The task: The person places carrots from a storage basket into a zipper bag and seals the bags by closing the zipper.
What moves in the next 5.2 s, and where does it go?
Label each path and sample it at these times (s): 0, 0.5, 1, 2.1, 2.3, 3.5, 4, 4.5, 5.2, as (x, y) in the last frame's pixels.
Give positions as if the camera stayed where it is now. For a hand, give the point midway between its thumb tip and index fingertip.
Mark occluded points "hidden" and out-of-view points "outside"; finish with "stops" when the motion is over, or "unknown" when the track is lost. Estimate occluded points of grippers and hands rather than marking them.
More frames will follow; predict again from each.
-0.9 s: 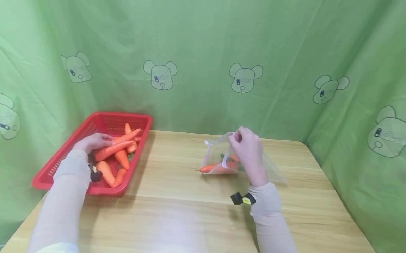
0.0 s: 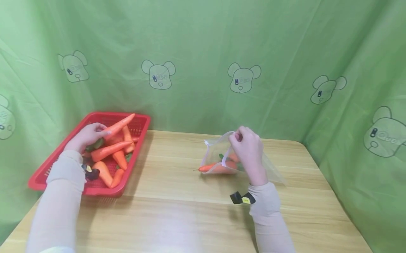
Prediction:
long carrot with green leaves: (117, 126) (125, 119) (144, 118) (205, 155) (211, 156) (221, 161) stops
left hand: (122, 131) (129, 123) (145, 122) (204, 152) (210, 155) (208, 150) (182, 139) (156, 131) (128, 130)

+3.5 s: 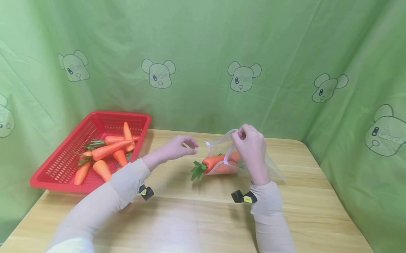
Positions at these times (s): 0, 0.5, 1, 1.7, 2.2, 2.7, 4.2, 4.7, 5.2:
long carrot with green leaves: (111, 148) (111, 148) (111, 148) (111, 148) (111, 148) (112, 147) (119, 123) (135, 120) (154, 130)
left hand: (207, 149) (182, 138) (155, 130) (128, 129) (118, 140) (114, 150) (119, 126) (134, 125) (155, 136)

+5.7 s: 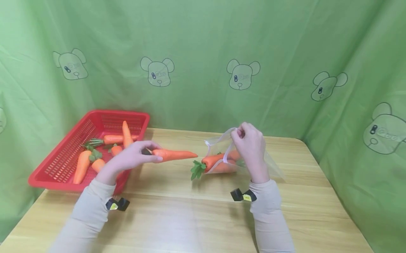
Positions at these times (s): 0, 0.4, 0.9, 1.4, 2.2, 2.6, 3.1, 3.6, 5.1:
long carrot with green leaves: (173, 155) (178, 161) (188, 165) (201, 157) (222, 155) (224, 156) (230, 157) (234, 157) (234, 157)
left hand: (172, 154) (177, 160) (188, 162) (200, 157) (213, 152) (215, 152) (212, 150) (194, 148) (144, 117)

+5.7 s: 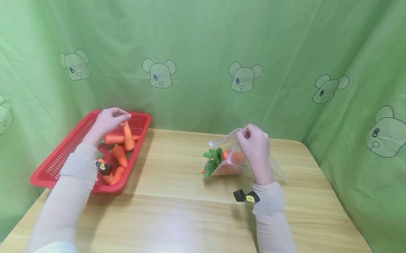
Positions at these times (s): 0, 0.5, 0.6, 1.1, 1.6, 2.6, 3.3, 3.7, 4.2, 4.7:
long carrot with green leaves: (128, 136) (128, 136) (128, 136) (128, 136) (131, 135) (136, 137) (132, 127) (126, 121) (117, 114) (119, 108)
left hand: (141, 115) (139, 124) (139, 126) (135, 127) (139, 127) (148, 136) (145, 125) (135, 114) (121, 102) (121, 96)

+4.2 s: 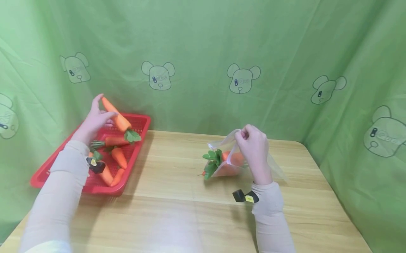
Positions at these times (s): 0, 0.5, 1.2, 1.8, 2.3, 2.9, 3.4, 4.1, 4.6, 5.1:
long carrot with green leaves: (117, 116) (119, 110) (146, 122) (178, 137) (196, 143) (208, 147) (215, 147) (228, 158) stops
left hand: (121, 104) (120, 99) (146, 112) (175, 127) (193, 135) (202, 139) (212, 142) (222, 151) (205, 147) (180, 147)

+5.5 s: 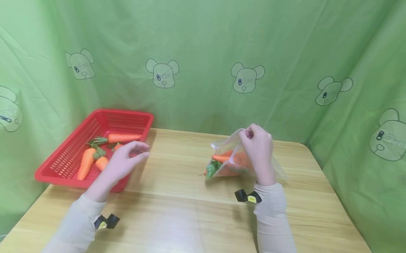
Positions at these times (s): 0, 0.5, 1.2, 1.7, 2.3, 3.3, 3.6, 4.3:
long carrot with thin leafy stem: hidden hidden (120, 173) (114, 164) (109, 152) (129, 135) (148, 135) (184, 144)
left hand: (159, 150) (141, 160) (133, 171) (120, 160) (99, 145) (117, 129) (136, 128) (174, 133)

